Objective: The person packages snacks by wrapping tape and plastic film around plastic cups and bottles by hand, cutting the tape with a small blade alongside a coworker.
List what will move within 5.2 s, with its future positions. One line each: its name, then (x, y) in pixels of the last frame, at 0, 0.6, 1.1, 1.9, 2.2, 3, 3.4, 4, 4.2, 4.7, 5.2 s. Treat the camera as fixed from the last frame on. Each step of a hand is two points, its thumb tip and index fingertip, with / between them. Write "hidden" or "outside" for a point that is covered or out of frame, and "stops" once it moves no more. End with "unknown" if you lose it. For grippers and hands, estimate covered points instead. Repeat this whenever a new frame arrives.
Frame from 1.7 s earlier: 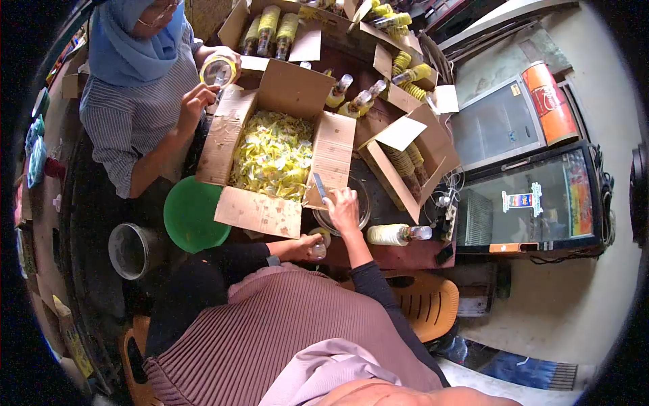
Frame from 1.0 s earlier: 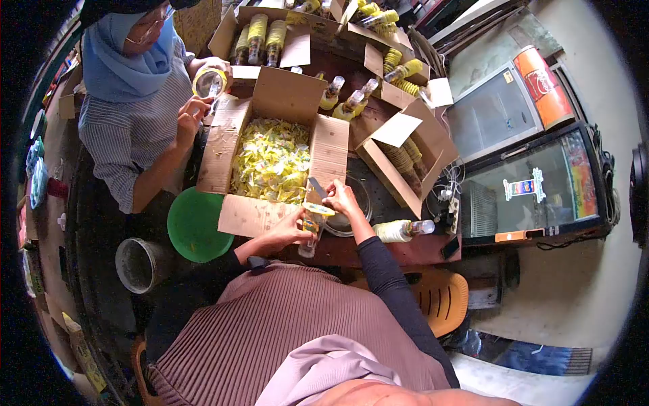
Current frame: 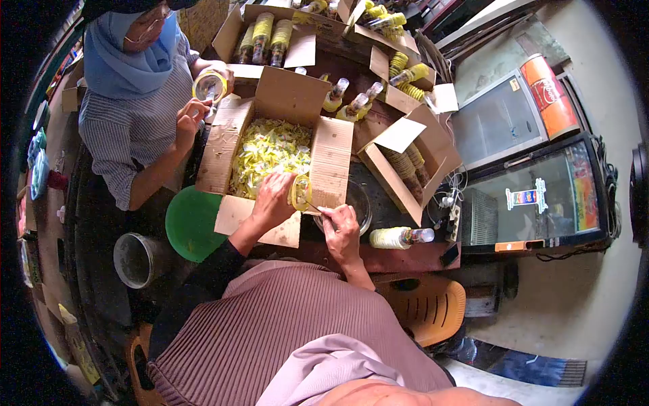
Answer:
small metal knife blade: (313, 207) (314, 214) (308, 213) (301, 209) (304, 209) (308, 207) (308, 209) (306, 210) (306, 207) (303, 206) (301, 199)
left hand: (301, 198)/(295, 173) (307, 209)/(298, 179) (293, 208)/(292, 188) (286, 210)/(284, 194) (287, 208)/(289, 192) (294, 213)/(297, 206) (293, 211)/(294, 183) (296, 212)/(297, 185) (296, 205)/(295, 179) (295, 206)/(296, 193) (291, 207)/(294, 188)
right hand: (325, 214)/(324, 207) (327, 221)/(322, 211) (319, 220)/(315, 209) (307, 215)/(307, 211) (312, 212)/(312, 212) (317, 210)/(316, 207) (316, 210)/(317, 209) (315, 215)/(314, 208) (316, 211)/(316, 207) (311, 209)/(311, 206) (307, 208)/(309, 204)

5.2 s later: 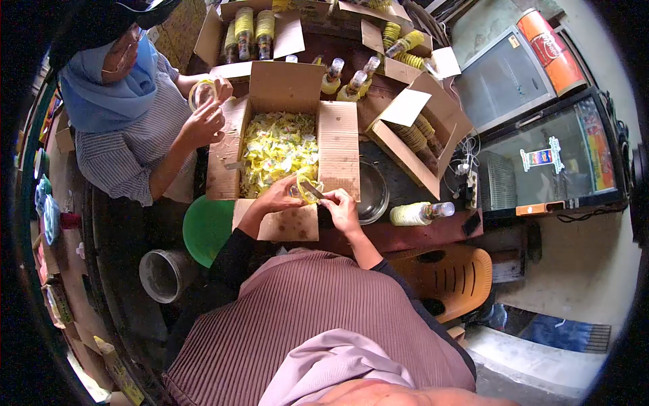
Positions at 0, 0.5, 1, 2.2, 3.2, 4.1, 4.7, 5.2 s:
small metal knife blade: (314, 191) (320, 201) (316, 204) (318, 202) (323, 201) (323, 202) (337, 184) (331, 182)
clear plastic cup with yellow rim: (303, 189) (301, 189) (302, 194) (305, 193) (308, 194) (312, 200) (301, 193) (311, 202)
left hand: (305, 201)/(305, 180) (305, 200)/(296, 176) (312, 205)/(307, 197) (313, 204)/(308, 193) (312, 207)/(306, 186) (311, 214)/(311, 196) (304, 202)/(297, 174) (312, 213)/(312, 186)
right hand: (322, 199)/(323, 194) (328, 203)/(327, 201) (325, 208)/(323, 204) (330, 203)/(328, 201) (335, 201)/(334, 200) (333, 205)/(331, 202) (341, 194)/(345, 188) (317, 199)/(328, 201)

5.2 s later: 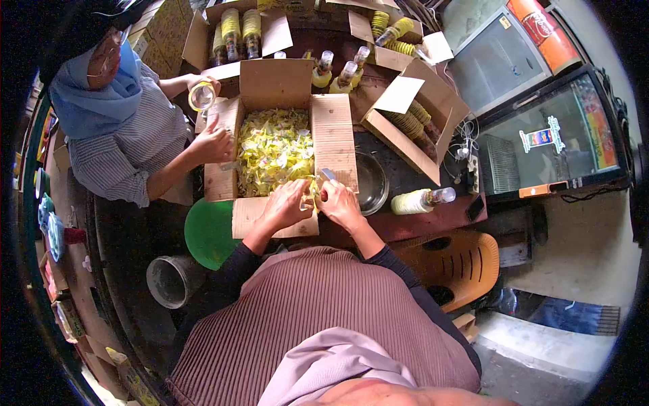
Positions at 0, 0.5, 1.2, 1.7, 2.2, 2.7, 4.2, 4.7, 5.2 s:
small metal knife blade: (328, 175) (333, 180) (328, 175) (329, 177) (327, 174) (324, 172) (316, 192) stops
clear plastic cup with yellow rim: (308, 197) (313, 204) (321, 204) (327, 200) (320, 184) (311, 182) (304, 184) (298, 183) (302, 179)
left hand: (310, 207)/(308, 181) (312, 218)/(314, 185) (327, 215)/(318, 181) (327, 208)/(324, 179) (319, 196)/(310, 162) (308, 195)/(301, 166) (306, 198)/(299, 175) (308, 197)/(305, 182) (306, 190)/(300, 172)
right hand: (314, 193)/(325, 194) (319, 196)/(324, 195) (332, 181)/(324, 183) (340, 173)/(333, 180) (338, 163)/(332, 175) (329, 186)/(324, 179) (322, 196)/(322, 192) (321, 190)/(320, 187) (330, 190)/(328, 188)

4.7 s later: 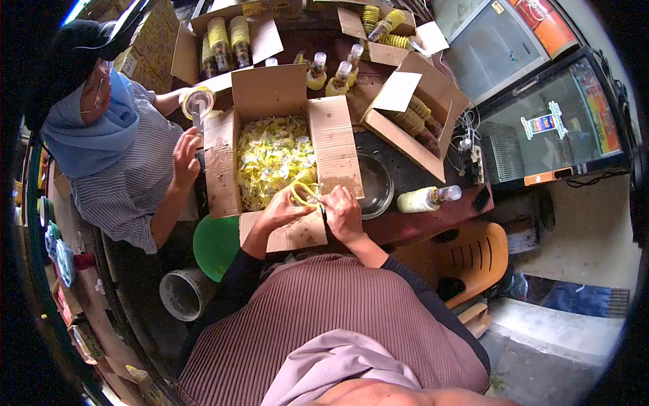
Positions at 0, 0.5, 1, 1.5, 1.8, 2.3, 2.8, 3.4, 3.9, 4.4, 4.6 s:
small metal knife blade: (315, 199) (321, 200) (318, 203) (313, 198) (312, 192) (333, 176) (337, 177) (334, 177) (337, 181) (339, 184) (340, 185)
clear plastic cup with yellow rim: (302, 195) (305, 191) (303, 194) (297, 198) (299, 198) (310, 199) (312, 205) (307, 210) (300, 200) (326, 193) (430, 184)
left hand: (314, 208)/(309, 193) (311, 202)/(303, 184) (312, 206)/(304, 192) (307, 212)/(305, 197) (307, 211)/(308, 197) (314, 213)/(313, 193) (320, 225)/(319, 202) (316, 227)/(314, 195) (318, 215)/(308, 183) (340, 215)/(326, 167) (335, 215)/(328, 183)
right hand: (326, 200)/(324, 197) (334, 200)/(333, 198) (329, 206)/(330, 206) (325, 204)/(325, 201) (325, 199)/(327, 196) (333, 186)/(339, 181) (336, 187)/(331, 197) (336, 179)/(335, 168) (325, 180)/(329, 166) (362, 189)/(349, 181) (448, 186)/(451, 177)

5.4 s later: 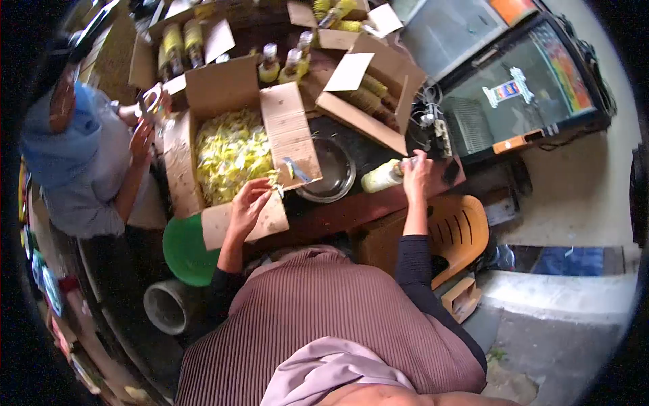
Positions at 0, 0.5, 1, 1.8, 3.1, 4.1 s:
clear plastic cup with yellow rim: (405, 168) (407, 168) (408, 167) (414, 173) (437, 147) (287, 187)
left hand: (268, 190)/(267, 179) (271, 185)/(269, 175) (311, 193)/(312, 181) (402, 191)/(401, 162) (400, 184)/(394, 158) (271, 180)/(267, 175)
right hand: (407, 159)/(416, 148) (409, 157)/(419, 147) (408, 162)/(420, 149) (409, 171)/(422, 162) (445, 142)/(450, 134) (299, 197)/(304, 176)

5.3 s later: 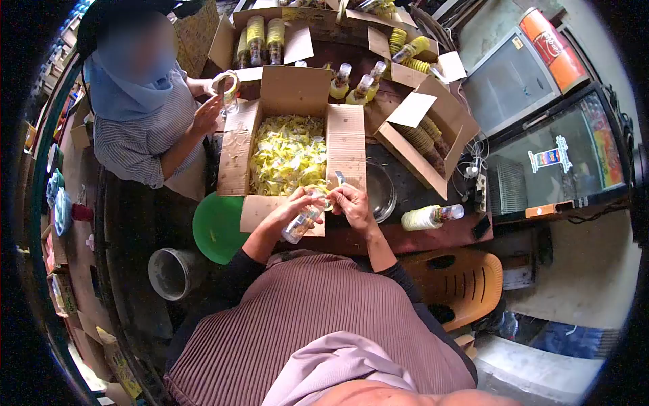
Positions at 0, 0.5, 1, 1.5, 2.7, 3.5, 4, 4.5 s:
small metal knife blade: (340, 178) (340, 178) (339, 182) (336, 172) (329, 182) (333, 183) (325, 189) (329, 188)
clear plastic cup with yellow rim: (304, 217) (303, 212) (298, 181) (294, 182) (307, 191) (314, 191) stops
left hand: (313, 192)/(319, 191) (304, 185)/(310, 192) (305, 184)/(303, 180) (305, 187)/(302, 186) (314, 197)/(314, 194) (313, 192)/(312, 186) (314, 187)/(311, 183) (320, 188)/(318, 183)
right hand: (333, 190)/(329, 195) (338, 183)/(334, 190) (344, 190)/(351, 184) (342, 182)/(344, 178) (328, 180)/(330, 179) (331, 185)/(333, 183) (329, 197)/(331, 193) (333, 194)/(335, 190)

